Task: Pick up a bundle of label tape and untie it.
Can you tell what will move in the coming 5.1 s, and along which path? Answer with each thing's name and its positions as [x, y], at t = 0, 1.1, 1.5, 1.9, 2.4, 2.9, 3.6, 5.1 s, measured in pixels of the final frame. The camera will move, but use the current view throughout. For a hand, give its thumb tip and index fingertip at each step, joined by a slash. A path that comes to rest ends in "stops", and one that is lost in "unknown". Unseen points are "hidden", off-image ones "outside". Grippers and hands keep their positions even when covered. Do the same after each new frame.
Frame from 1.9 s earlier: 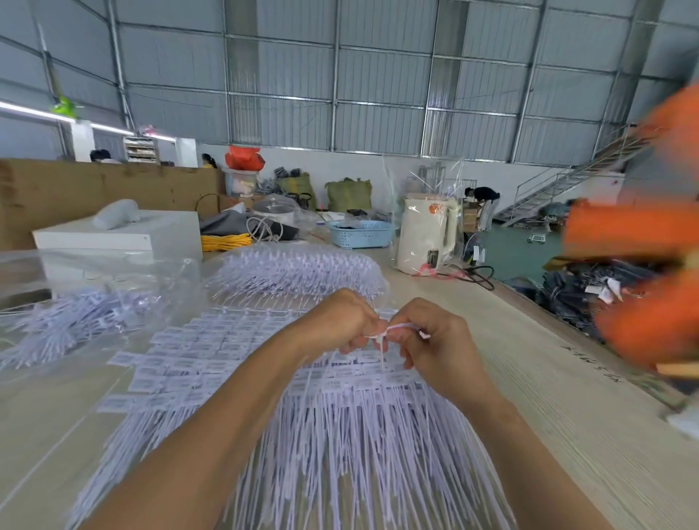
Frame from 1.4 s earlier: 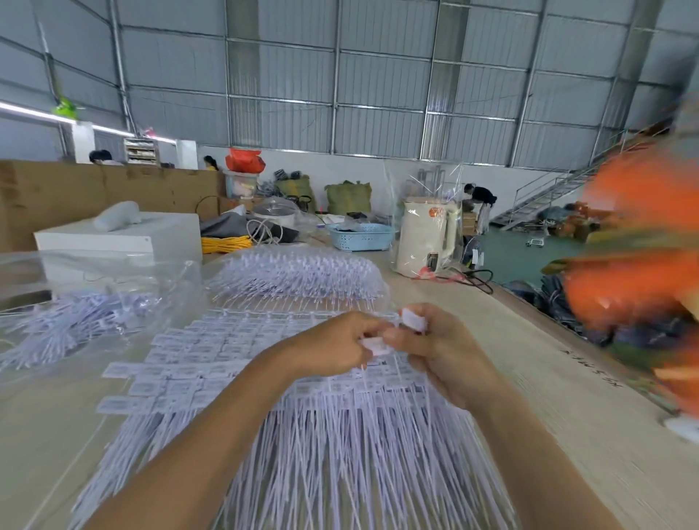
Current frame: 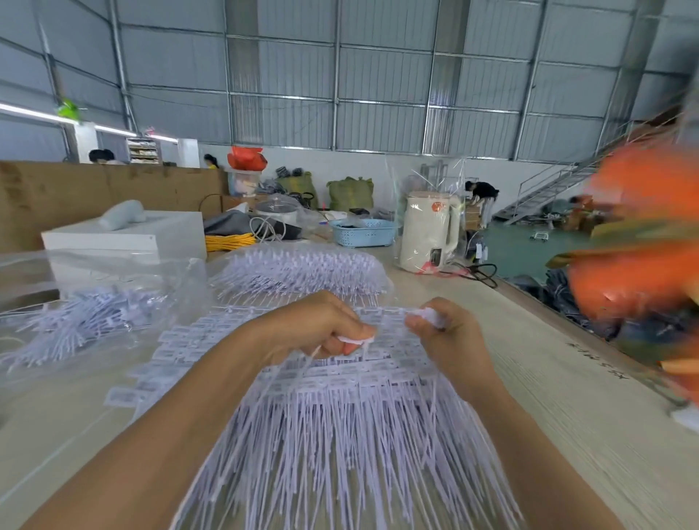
white label tie bundle: [388, 330] [379, 333] [414, 323] [390, 330] [380, 340] [377, 339] [427, 320] [268, 290]
left hand: [374, 335]/[348, 354] [366, 326]/[354, 349] [368, 331]/[348, 351] [339, 351]/[363, 348] [359, 350]/[359, 320] [359, 331]/[340, 353] [339, 344]/[345, 359] [239, 342]/[236, 369]
right hand: [402, 315]/[415, 325] [364, 339]/[380, 344] [406, 314]/[413, 326] [375, 339]/[392, 318] [360, 343]/[371, 349] [368, 338]/[358, 335] [400, 303]/[405, 318] [253, 301]/[260, 290]

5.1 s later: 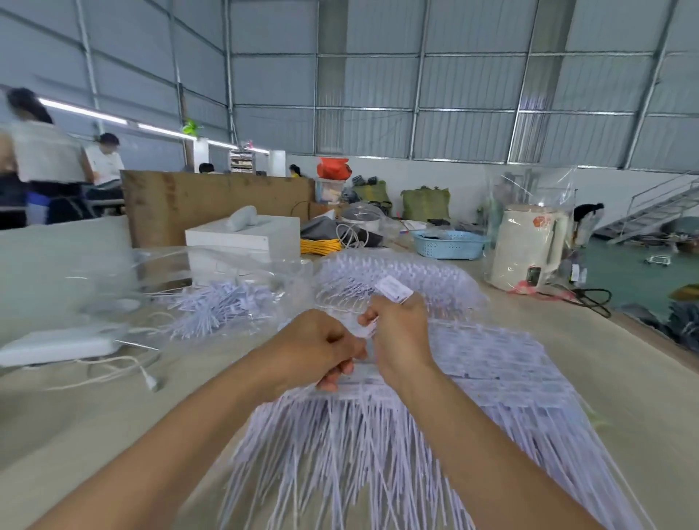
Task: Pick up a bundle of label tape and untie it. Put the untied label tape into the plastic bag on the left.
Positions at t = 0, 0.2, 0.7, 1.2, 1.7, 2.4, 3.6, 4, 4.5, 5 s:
white label tie bundle: [388, 295] [290, 292] [215, 293] hidden hidden hidden hidden hidden hidden hidden
white label tie bundle: hidden hidden hidden hidden hidden [441, 351] [478, 345] [479, 345] [477, 345] [469, 349]
left hand: [362, 341]/[359, 366] [249, 322]/[251, 345] [200, 302]/[198, 307] [215, 312]/[212, 308] [399, 367]/[395, 350] [452, 365]/[445, 355] [474, 337]/[462, 360] [475, 343]/[464, 361] [475, 341]/[464, 353] [473, 362]/[479, 316]
right hand: [369, 304]/[377, 295] [266, 300]/[284, 293] [297, 325]/[287, 322] [286, 329]/[276, 330] [419, 354]/[407, 354] [459, 338]/[433, 348] [476, 346]/[473, 353] [479, 351]/[472, 357] [483, 340]/[487, 344] [462, 353]/[458, 347]

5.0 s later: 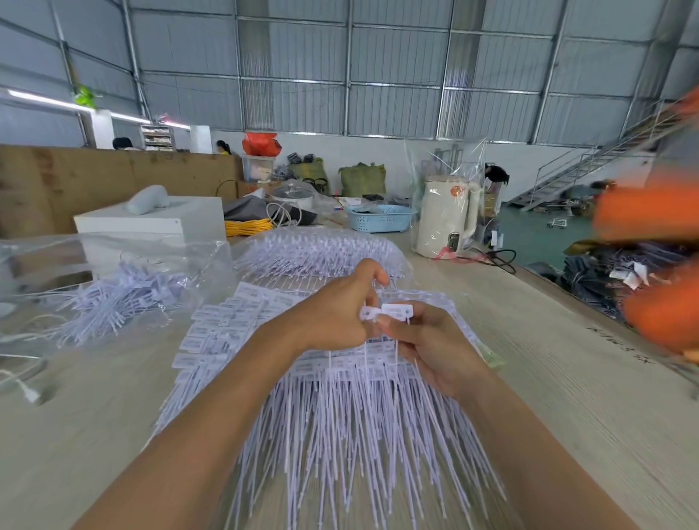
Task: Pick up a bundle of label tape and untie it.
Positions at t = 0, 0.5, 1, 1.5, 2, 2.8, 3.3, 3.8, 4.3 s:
white label tie bundle: [382, 314] [380, 307] [382, 308] [417, 300] [392, 308] [390, 308] [388, 312] [449, 294] [429, 277]
left hand: [386, 325]/[390, 282] [375, 313]/[364, 323] [371, 309]/[358, 323] [373, 303]/[367, 323] [381, 329]/[383, 290] [379, 325]/[378, 308] [371, 311]/[358, 329] [352, 311]/[325, 321] [381, 303]/[367, 315]
right hand: [376, 319]/[373, 313] [379, 310]/[380, 314] [382, 307]/[395, 316] [418, 297]/[421, 302] [368, 324]/[385, 301] [375, 316]/[379, 312] [374, 319]/[382, 320] [425, 297]/[428, 297] [403, 276]/[400, 283]

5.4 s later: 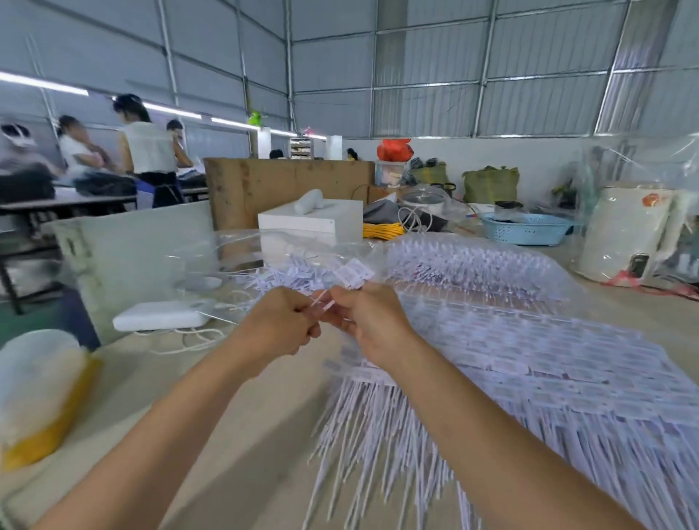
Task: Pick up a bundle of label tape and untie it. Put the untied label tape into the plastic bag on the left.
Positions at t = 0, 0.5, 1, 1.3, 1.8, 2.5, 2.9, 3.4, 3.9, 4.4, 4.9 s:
white label tie bundle: [347, 278] [293, 270] hidden hidden hidden hidden hidden hidden hidden hidden hidden
white label tie bundle: hidden hidden hidden hidden hidden [560, 344] [556, 346] [582, 347] [566, 333] [585, 329] [581, 335]
left hand: [323, 305]/[320, 331] [276, 280]/[278, 292] [330, 294]/[324, 290] [492, 382]/[480, 365] [489, 368]/[475, 342] [554, 340]/[542, 342] [540, 340]/[527, 360] [552, 333]/[557, 367] [551, 335]/[547, 356] [559, 318]/[558, 318] [560, 330]/[562, 334]
right hand: [329, 296]/[322, 300] [315, 314]/[309, 308] [367, 317]/[360, 314] [538, 364]/[527, 361] [550, 378]/[538, 375] [562, 340]/[554, 344] [546, 346]/[551, 350] [603, 339]/[608, 346] [570, 325]/[549, 331] [578, 328]/[576, 325] [570, 336]/[578, 345]

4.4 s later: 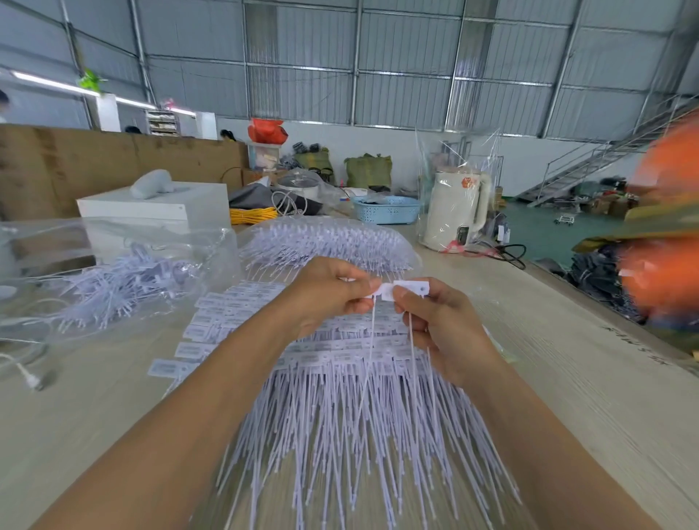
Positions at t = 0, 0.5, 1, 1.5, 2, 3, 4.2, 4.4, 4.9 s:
white label tie bundle: [398, 291] [395, 297] [416, 292] [402, 277] [385, 277] [97, 293] hidden hidden hidden
left hand: [379, 284]/[378, 285] [381, 295]/[383, 298] [383, 292]/[378, 296] [383, 276]/[384, 274] [365, 268]/[373, 259] [121, 285]/[122, 298] [139, 282]/[136, 276] [238, 308]/[217, 317] [368, 328]/[356, 307]
right hand: [393, 291]/[392, 289] [388, 298]/[392, 306] [415, 287]/[418, 297] [400, 274]/[392, 277] [367, 277]/[364, 268] [213, 284]/[227, 269] [212, 318]/[204, 325] [269, 320]/[264, 330] [428, 331]/[420, 335]

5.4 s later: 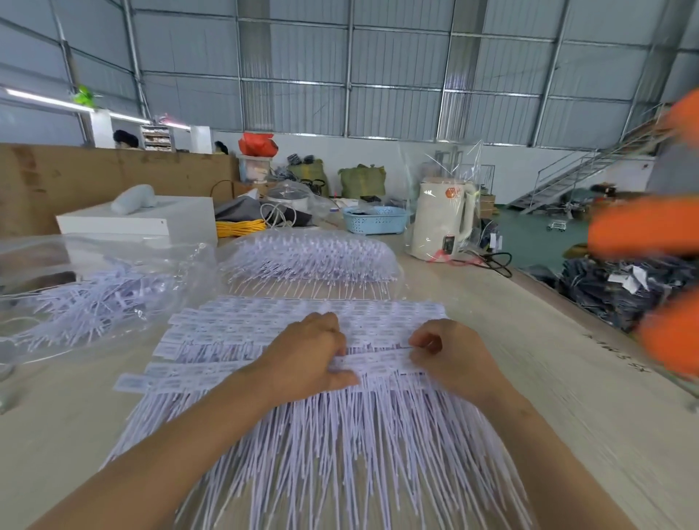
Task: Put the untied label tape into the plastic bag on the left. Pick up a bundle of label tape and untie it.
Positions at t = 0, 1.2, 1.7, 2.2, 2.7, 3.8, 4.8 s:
white label tie bundle: [295, 369] [367, 340] [367, 349] [366, 347] [357, 347] [357, 352] [357, 346]
left hand: [361, 374]/[346, 350] [407, 335]/[397, 349] [397, 334]/[387, 354] [387, 323]/[378, 349] [389, 320]/[401, 336] [370, 335]/[356, 363] [359, 359]/[362, 334]
right hand: [417, 349]/[409, 344] [427, 315]/[422, 316] [398, 329]/[398, 345] [392, 322]/[388, 341] [413, 306]/[413, 320] [371, 340]/[370, 350] [348, 336]/[359, 343]

